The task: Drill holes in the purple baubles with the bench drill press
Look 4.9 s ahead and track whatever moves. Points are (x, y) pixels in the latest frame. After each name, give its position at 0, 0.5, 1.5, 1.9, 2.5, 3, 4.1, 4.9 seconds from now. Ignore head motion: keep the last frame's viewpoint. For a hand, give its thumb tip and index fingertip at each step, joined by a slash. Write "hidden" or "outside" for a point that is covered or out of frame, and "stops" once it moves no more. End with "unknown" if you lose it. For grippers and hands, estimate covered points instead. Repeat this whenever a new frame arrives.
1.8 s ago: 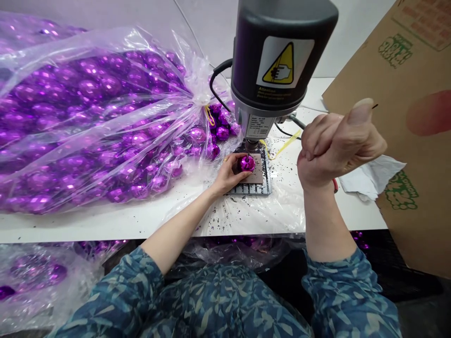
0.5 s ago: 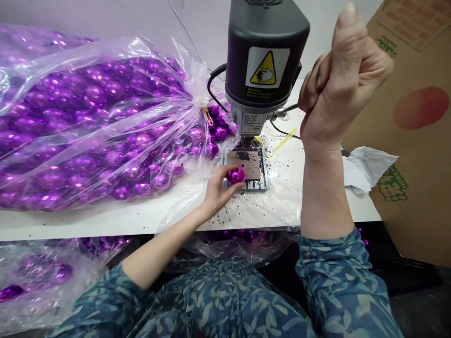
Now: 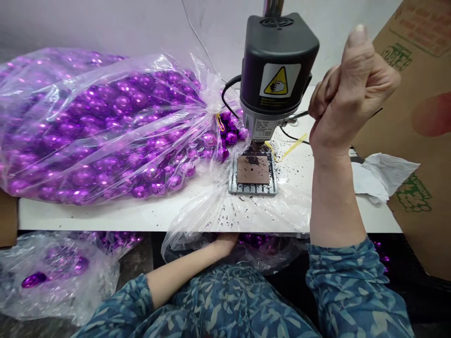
purple bauble: hidden hidden (239, 161) (243, 166) (250, 166) stops
drill press feed lever: (302, 115) (304, 112) (307, 113) (309, 115) (311, 117) (313, 117) (299, 128) (309, 116)
left hand: (238, 241)/(248, 233) (239, 189)/(247, 191) (234, 154)/(237, 155) (245, 172)/(239, 160) (251, 173)/(248, 159) (258, 174)/(252, 158) stops
right hand: (364, 29)/(328, 97) (382, 22)/(327, 99) (385, 22)/(330, 99) (425, 31)/(335, 99) (379, 34)/(331, 99) (416, 45)/(328, 98) (323, 129)/(310, 160) (384, 57)/(323, 114)

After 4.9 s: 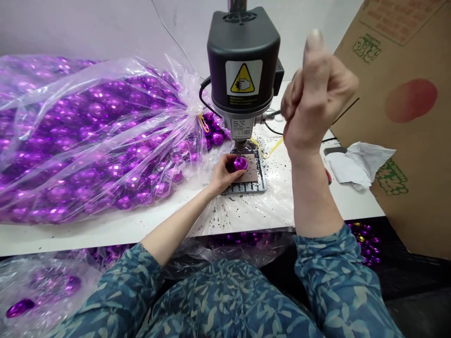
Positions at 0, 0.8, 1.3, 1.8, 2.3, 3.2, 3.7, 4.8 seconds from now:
purple bauble: hidden hidden hidden (216, 149) (223, 163) (241, 165) stops
drill press feed lever: (277, 113) (276, 110) (279, 107) (281, 108) (280, 111) (281, 112) (275, 119) (275, 127)
right hand: (331, 49)/(293, 109) (319, 1)/(300, 77) (354, 3)/(295, 87) (377, 2)/(298, 86) (325, 12)/(296, 88) (331, 23)/(296, 86) (321, 76)/(294, 129) (289, 136)/(283, 162)

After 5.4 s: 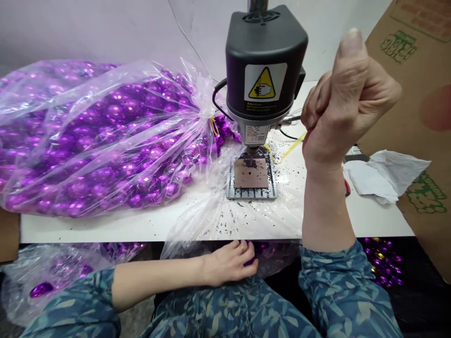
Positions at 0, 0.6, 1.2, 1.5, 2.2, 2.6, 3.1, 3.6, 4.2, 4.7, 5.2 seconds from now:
purple bauble: hidden (217, 140) (235, 164) (242, 166) (251, 168) (251, 168) (252, 168) (248, 171) hidden hidden hidden
drill press feed lever: (295, 117) (294, 119) (296, 120) (298, 122) (299, 122) (295, 127) (293, 131) (297, 124) (293, 120) (295, 116) (293, 120)
left hand: (242, 274)/(257, 267) (216, 154)/(221, 146) (237, 165)/(234, 155) (245, 171)/(240, 159) (256, 176)/(250, 161) (256, 176)/(250, 161) (256, 176)/(250, 162) (254, 178)/(246, 164) (243, 253)/(252, 244) (220, 142)/(226, 136) (231, 157)/(231, 154)
right hand: (359, 32)/(318, 112) (367, 28)/(319, 115) (394, 42)/(319, 117) (380, 48)/(316, 119) (361, 56)/(318, 125) (340, 108)/(310, 152) (317, 139)/(301, 166) (358, 50)/(316, 118) (357, 33)/(313, 98) (364, 29)/(312, 110) (364, 36)/(314, 112)

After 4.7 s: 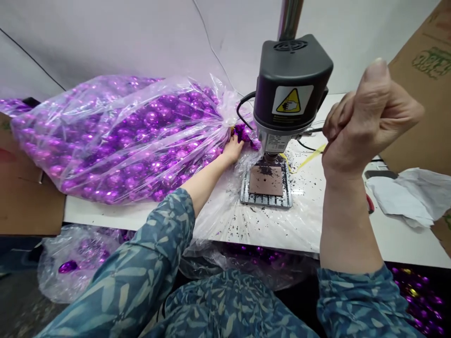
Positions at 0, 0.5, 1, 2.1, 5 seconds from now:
purple bauble: hidden (244, 168) (257, 176) (265, 177) hidden
drill press feed lever: (316, 131) (315, 134) (321, 138) (317, 140) (309, 126)
left hand: (237, 150)/(243, 144) (248, 164)/(248, 161) (258, 176)/(256, 167) (269, 183)/(265, 168) (222, 294)/(237, 279)
right hand: (382, 66)/(333, 126) (382, 73)/(335, 128) (445, 86)/(341, 133) (365, 124)/(333, 161) (372, 47)/(346, 103)

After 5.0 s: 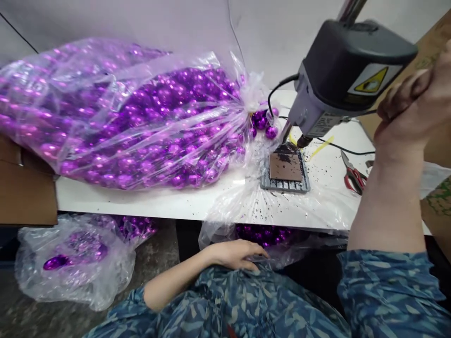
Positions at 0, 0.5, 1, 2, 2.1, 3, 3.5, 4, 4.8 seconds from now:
drill press feed lever: (368, 113) (378, 107) hidden hidden hidden (395, 109) (397, 118) (398, 113) (391, 114)
large clear bag of purple baubles: (133, 117) (138, 124) (135, 117) (149, 123) stops
left hand: (257, 270)/(267, 256) (159, 170)/(123, 155) (176, 137)/(163, 123) (273, 269)/(275, 253) unknown

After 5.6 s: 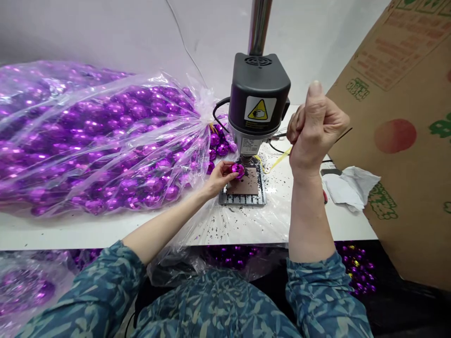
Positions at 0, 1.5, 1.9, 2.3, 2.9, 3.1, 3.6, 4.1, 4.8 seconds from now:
purple bauble: (238, 171) (244, 178) (244, 177) (244, 176) (237, 262) hidden hidden hidden hidden
purple bauble: hidden hidden hidden hidden hidden hidden hidden (223, 171) (237, 176)
drill press feed lever: (282, 135) (276, 142) (277, 144) (278, 145) (277, 138) (277, 136) (280, 135) (280, 135) (283, 138)
left hand: (239, 174)/(233, 166) (247, 185)/(242, 171) (247, 185)/(241, 171) (247, 185)/(241, 171) (227, 275)/(243, 268) (224, 273)/(241, 271) (212, 169)/(218, 166) (219, 161)/(225, 165) (239, 181)/(237, 169)
right hand: (322, 79)/(299, 132) (312, 131)/(295, 165) (305, 151)/(289, 174) (305, 148)/(288, 172) (310, 90)/(294, 119) (314, 84)/(298, 122) (324, 80)/(294, 126) (324, 84)/(295, 128) (323, 89)/(298, 133)

